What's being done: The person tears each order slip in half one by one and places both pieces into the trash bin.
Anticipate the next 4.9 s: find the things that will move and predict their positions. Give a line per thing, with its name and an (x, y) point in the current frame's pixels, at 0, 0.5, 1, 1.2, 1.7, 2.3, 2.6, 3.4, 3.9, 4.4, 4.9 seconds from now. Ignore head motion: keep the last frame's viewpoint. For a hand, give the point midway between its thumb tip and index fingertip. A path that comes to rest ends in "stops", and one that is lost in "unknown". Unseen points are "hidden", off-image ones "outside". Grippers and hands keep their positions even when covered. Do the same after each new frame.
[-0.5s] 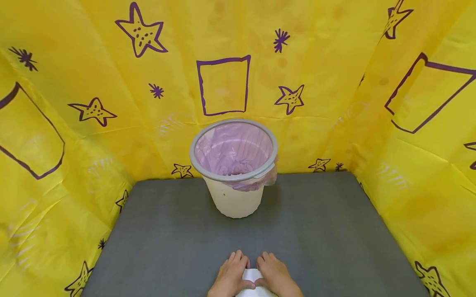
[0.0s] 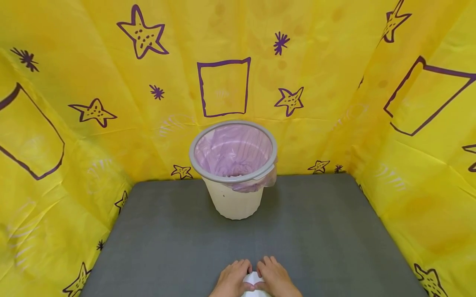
white paper order slip: (254, 285) (254, 272) (250, 246) (252, 248) (255, 245) (255, 242) (255, 242) (257, 240) (255, 244) (268, 240) (272, 227)
white paper slip half: hidden hidden hidden hidden hidden hidden hidden hidden hidden (237, 252) (230, 242)
left hand: (250, 285) (247, 267) (245, 241) (246, 239) (248, 235) (247, 237) (247, 237) (246, 235) (243, 236) (240, 239) (235, 229)
right hand: (255, 285) (254, 267) (246, 241) (248, 238) (249, 235) (251, 230) (252, 230) (252, 229) (252, 231) (259, 229) (263, 216)

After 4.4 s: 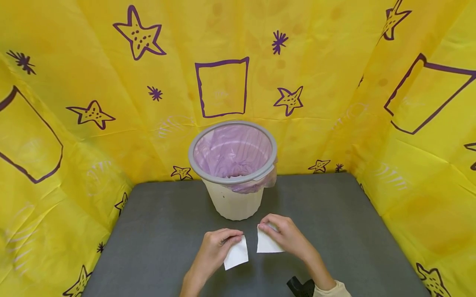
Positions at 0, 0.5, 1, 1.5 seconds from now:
white paper order slip: (268, 242) (272, 228) (272, 189) (256, 146)
white paper slip half: (237, 254) (230, 244) (214, 202) (211, 150)
left hand: (240, 240) (235, 231) (217, 186) (214, 135)
right hand: (259, 230) (262, 218) (264, 177) (250, 133)

